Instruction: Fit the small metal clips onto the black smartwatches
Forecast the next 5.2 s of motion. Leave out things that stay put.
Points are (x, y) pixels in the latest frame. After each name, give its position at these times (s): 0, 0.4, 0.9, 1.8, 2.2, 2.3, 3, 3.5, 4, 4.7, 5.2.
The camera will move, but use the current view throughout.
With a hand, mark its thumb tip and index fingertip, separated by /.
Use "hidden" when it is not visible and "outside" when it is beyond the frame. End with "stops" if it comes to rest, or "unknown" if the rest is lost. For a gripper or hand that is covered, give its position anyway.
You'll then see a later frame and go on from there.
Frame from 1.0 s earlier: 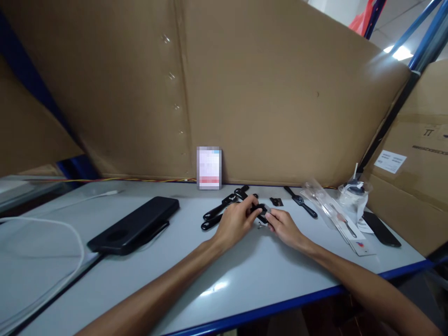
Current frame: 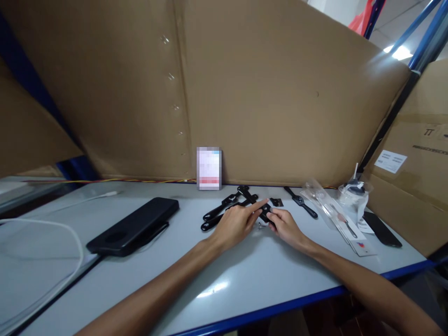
black watch-shaped tool with metal fitting: (264, 213) (262, 214) (261, 215) (260, 217) (260, 217) (260, 217) (266, 203) (277, 195) (271, 201) (264, 215) (264, 214)
small silver screw: (260, 225) (260, 225) (260, 225) (260, 225) (260, 225) (260, 225) (260, 225) (261, 225) (261, 214) (264, 212) hidden
left hand: (258, 211)/(265, 203) (263, 208)/(267, 206) (264, 208)/(265, 212) (263, 209)/(265, 212) (264, 209)/(266, 213) (263, 209)/(266, 214) (256, 203)/(257, 193) (258, 229)/(259, 229) (258, 217)/(258, 221) stops
right hand: (266, 213)/(272, 224) (264, 216)/(268, 227) (263, 215)/(269, 228) (263, 216)/(265, 230) (262, 217)/(265, 227) (261, 216)/(266, 227) (270, 205)/(274, 216) (280, 197)/(282, 207) (274, 204)/(276, 213) (266, 215)/(269, 226) (266, 215)/(271, 225)

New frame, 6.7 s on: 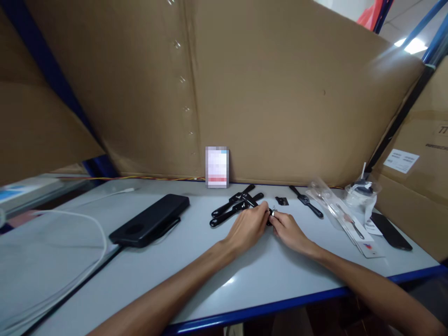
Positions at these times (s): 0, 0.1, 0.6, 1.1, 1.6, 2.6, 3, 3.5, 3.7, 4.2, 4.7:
left hand: (265, 213)/(266, 217) (266, 211)/(266, 215) (263, 214)/(267, 218) (268, 214)/(270, 218) (265, 214)/(272, 218) (268, 212)/(264, 218) (265, 213)/(265, 218) (267, 213)/(270, 218) (264, 212)/(272, 210) (262, 208)/(266, 210) (267, 208)/(264, 212)

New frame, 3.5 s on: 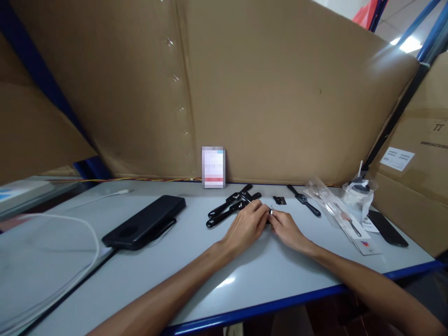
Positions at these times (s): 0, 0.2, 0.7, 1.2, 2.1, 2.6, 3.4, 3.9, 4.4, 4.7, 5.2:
left hand: (264, 213)/(268, 218) (261, 212)/(270, 209) (260, 208)/(263, 210) (264, 208)/(261, 212) (265, 208)/(261, 212) (260, 208)/(262, 209) (261, 205)/(258, 211) (266, 207)/(258, 214) (259, 212)/(265, 214) (251, 201)/(251, 198) (267, 206)/(265, 208)
right hand: (268, 214)/(271, 225) (268, 214)/(271, 225) (268, 213)/(271, 225) (268, 214)/(271, 226) (267, 215)/(270, 226) (268, 214)/(271, 226) (267, 215)/(271, 225) (269, 214)/(270, 223) (266, 216)/(269, 223) (268, 209)/(272, 218) (271, 206)/(272, 216)

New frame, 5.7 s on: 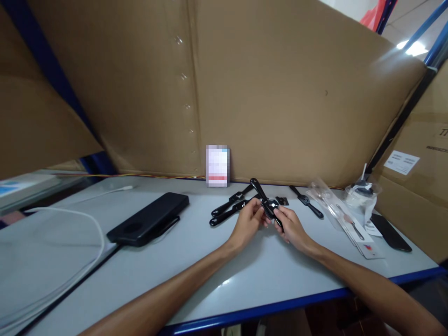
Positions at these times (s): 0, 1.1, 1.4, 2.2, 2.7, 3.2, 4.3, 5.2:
left hand: (271, 207)/(266, 210) (270, 209)/(264, 210) (268, 209)/(265, 210) (271, 210)/(263, 214) (272, 210)/(263, 214) (260, 212)/(269, 218) (258, 203)/(264, 202) (273, 202)/(260, 219)

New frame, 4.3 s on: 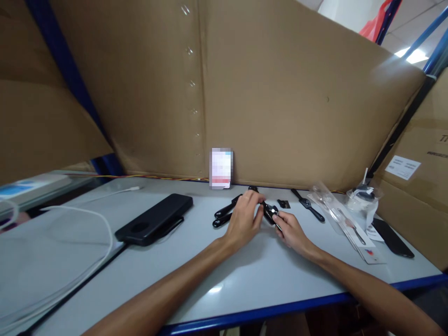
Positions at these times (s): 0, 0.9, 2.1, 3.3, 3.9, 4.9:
black watch-shaped tool with metal fitting: (270, 213) (267, 213) (272, 208) (269, 209) (268, 210) (273, 222)
left hand: (260, 205)/(266, 204) (274, 204)/(262, 222) (274, 211)/(269, 218) (279, 212)/(270, 221) (275, 212)/(267, 220) (272, 221)/(274, 229)

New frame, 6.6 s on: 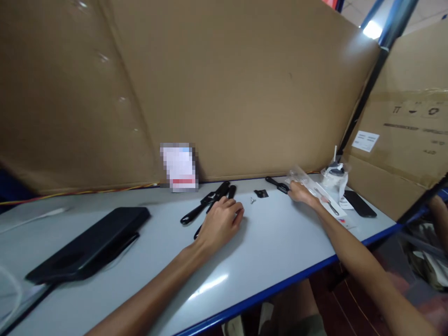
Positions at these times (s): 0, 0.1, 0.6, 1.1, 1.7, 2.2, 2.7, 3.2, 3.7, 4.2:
black watch-shaped tool: (283, 188) (282, 188) (275, 182) (265, 188) (263, 189) (269, 180) (258, 187) (256, 188) (258, 186) (254, 189)
flat gray metal plate: (260, 193) (260, 193) (260, 193) (260, 193) (261, 197) (251, 192) (239, 202) stops
left hand: (242, 209)/(242, 216) (242, 209)/(242, 216) (242, 207)/(243, 213) (243, 206)/(244, 213) (243, 206)/(246, 212) (251, 200)/(249, 204) (236, 189)/(237, 200) (233, 194)/(237, 199) (236, 202)/(233, 196) (240, 199)/(232, 200)
right hand: (292, 193)/(289, 193) (292, 194)/(289, 193) (269, 193)/(268, 188) (265, 199)/(263, 194) (263, 204)/(270, 200) (255, 191)/(266, 192) (243, 200)/(257, 201) (242, 200)/(256, 202) (251, 201)/(254, 202) (252, 200)/(256, 198)

